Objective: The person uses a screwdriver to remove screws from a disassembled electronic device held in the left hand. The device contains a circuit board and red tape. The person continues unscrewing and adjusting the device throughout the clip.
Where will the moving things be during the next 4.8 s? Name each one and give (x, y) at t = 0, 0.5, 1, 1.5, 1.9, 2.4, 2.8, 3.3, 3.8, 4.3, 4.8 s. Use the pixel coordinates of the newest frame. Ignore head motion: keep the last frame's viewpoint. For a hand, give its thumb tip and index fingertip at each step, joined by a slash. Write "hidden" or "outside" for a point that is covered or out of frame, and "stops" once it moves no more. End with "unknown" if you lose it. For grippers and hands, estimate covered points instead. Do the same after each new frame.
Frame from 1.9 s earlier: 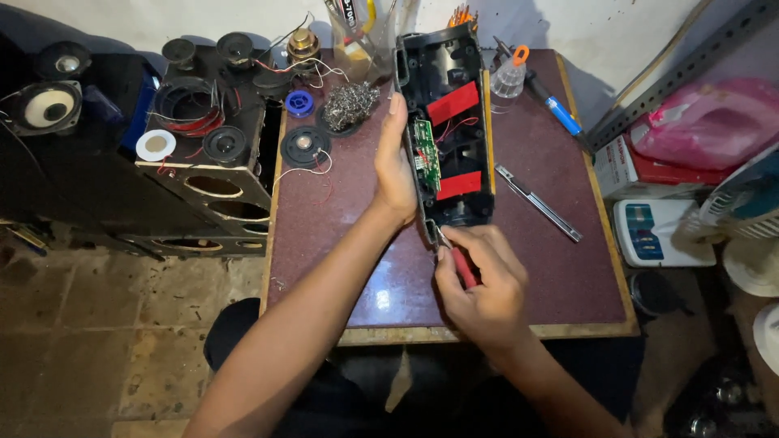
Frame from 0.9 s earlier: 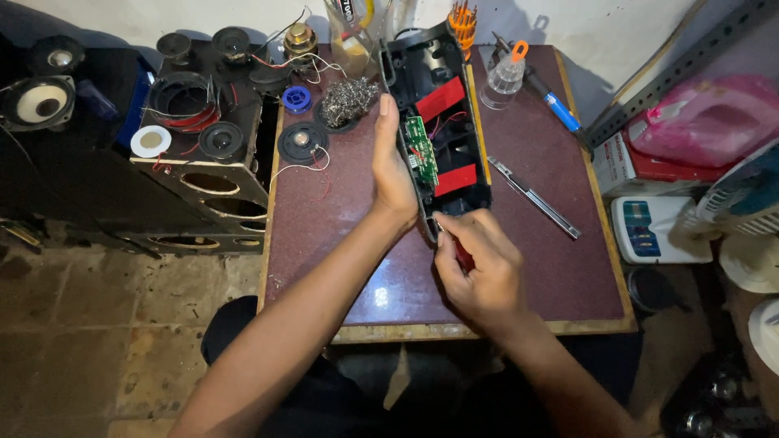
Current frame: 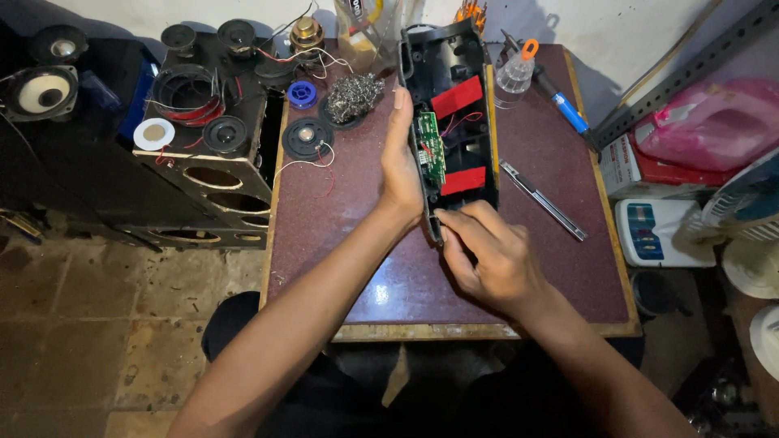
small red-handled tool: hidden hidden hidden hidden hidden (499, 260) (492, 266) (482, 275) (476, 270) (465, 274) (468, 267)
left hand: (406, 90)/(425, 68) (415, 85)/(433, 68) (424, 84)/(444, 65) (423, 82)/(452, 75) (413, 80)/(442, 69) (401, 81)/(414, 56) (402, 75)/(408, 43) (387, 95)/(393, 71) (405, 101)/(407, 75) (406, 97)/(411, 73) (407, 90)/(408, 71)
right hand: (447, 226)/(434, 217) (439, 225)/(432, 217) (437, 219)/(437, 221) (434, 223)/(435, 225) (463, 227)/(467, 234) (502, 232)/(478, 247) (477, 252)/(461, 255) (457, 261)/(455, 246) (451, 256)/(451, 244) (442, 263)/(441, 254) (444, 248)/(446, 243)

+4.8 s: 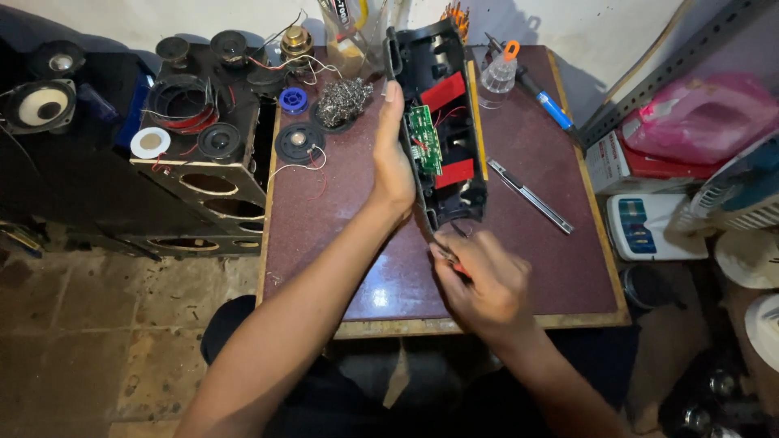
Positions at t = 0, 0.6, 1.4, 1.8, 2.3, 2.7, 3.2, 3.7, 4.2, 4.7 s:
black speaker housing with circuit board and red tape: (441, 130) (414, 119) (376, 119) (374, 120) (368, 108) (379, 109) (408, 114) (425, 124) (426, 131) (404, 119)
small red-handled tool: (456, 263) (462, 253) (474, 232) (465, 233) (476, 227) (473, 222) (457, 221) (458, 245) (455, 238) (478, 229)
left hand: (395, 96)/(396, 78) (360, 106)/(369, 81) (326, 146)/(314, 122) (323, 137)/(314, 111) (281, 97)/(300, 51) (296, 94)/(324, 49) (348, 85)/(370, 47) (368, 104)/(385, 79) (352, 120)/(369, 97) (328, 107)/(349, 74)
right hand: (433, 246)/(434, 240) (453, 232)/(449, 235) (452, 212)/(459, 212) (447, 216)/(454, 213) (446, 217)/(437, 218) (445, 218)/(438, 214) (454, 221)/(439, 208) (438, 242)/(440, 230) (440, 239)/(440, 224) (463, 226)/(452, 206)

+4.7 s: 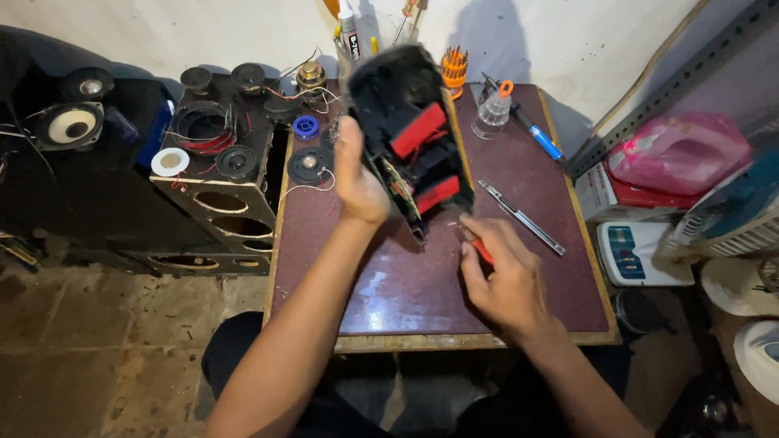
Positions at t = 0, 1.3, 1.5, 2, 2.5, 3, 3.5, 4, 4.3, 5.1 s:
small red-handled tool: (481, 248) (444, 256) (443, 256) (446, 257) (439, 254) (444, 258) (450, 261) (443, 259) (459, 259) (448, 261)
left hand: (341, 133)/(362, 105) (407, 132)/(401, 63) (412, 137)/(404, 65) (412, 131)/(396, 57) (415, 129)/(406, 64) (416, 137)/(408, 69) (408, 130)/(401, 64) (412, 131)/(398, 61) (406, 128)/(395, 60) (401, 123)/(391, 59)
right hand: (466, 246)/(456, 226) (437, 259)/(434, 246) (439, 257)/(439, 251) (436, 256)/(436, 247) (435, 258)/(442, 256) (436, 259)/(431, 254) (437, 257)/(434, 249) (436, 257)/(434, 255) (441, 254)/(436, 246) (439, 260)/(431, 250)

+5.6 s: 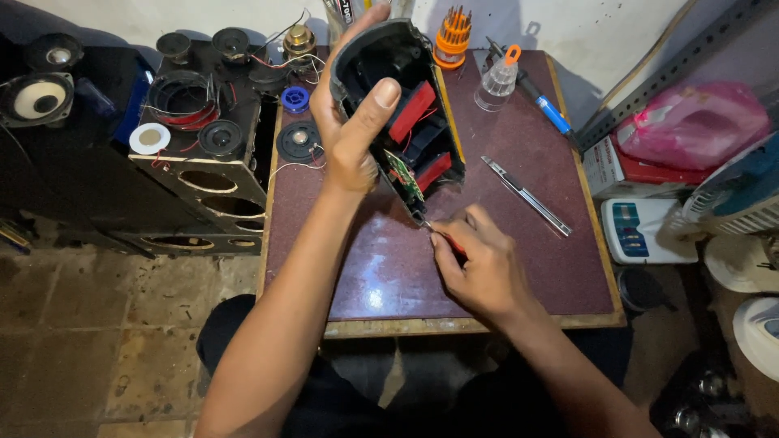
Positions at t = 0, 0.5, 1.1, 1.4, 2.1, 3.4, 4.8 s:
small red-handled tool: (452, 241) (439, 236) (455, 241) (443, 237) (456, 241) (475, 252) (463, 271)
left hand: (391, 88)/(378, 13) (386, 88)/(373, 18) (382, 82)/(373, 15) (383, 84)/(371, 15) (380, 79)/(369, 12) (299, 56)/(341, 18) (292, 57)/(349, 2)
right hand: (436, 237)/(432, 227) (434, 239)/(430, 235) (439, 234)/(434, 228) (437, 235)/(443, 242) (442, 234)/(435, 227) (443, 238)/(453, 226) (435, 247)/(438, 235)

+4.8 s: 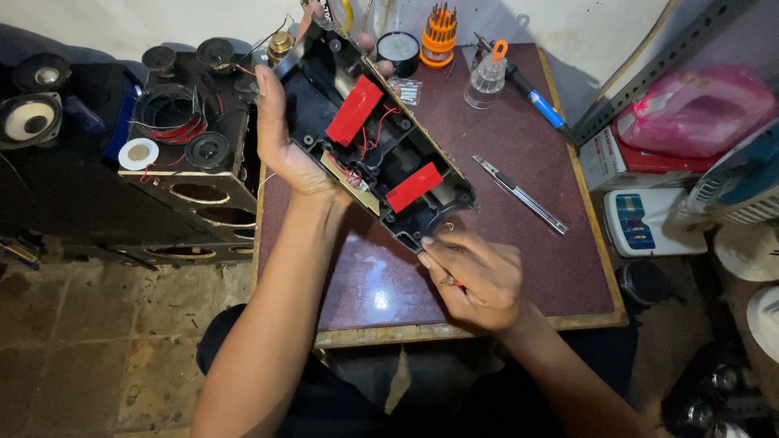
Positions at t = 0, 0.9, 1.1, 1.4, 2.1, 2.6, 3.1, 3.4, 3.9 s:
black speaker housing with circuit board and red tape: (377, 144) (385, 163) (385, 167) (392, 175) (407, 190) (421, 155) (453, 99) (413, 107) (373, 148)
small red-handled tool: (453, 281) (444, 277) (443, 283) (507, 227) (467, 207) (471, 200) (476, 193) (440, 212) (463, 268)
left hand: (261, 72)/(319, 11) (263, 120)/(361, 16) (259, 118)/(364, 16) (273, 104)/(395, 29) (320, 48)/(396, 58) (340, 54)/(376, 22) (437, 187)/(420, 34) (453, 196)/(390, 11) (333, 81)/(365, 38)
right hand: (424, 257)/(426, 245) (412, 269)/(415, 258) (413, 273)/(414, 264) (463, 216)/(466, 198) (413, 238)/(414, 212) (422, 192)/(437, 199) (460, 102)/(461, 131) (425, 113)/(422, 158) (424, 270)/(419, 271)

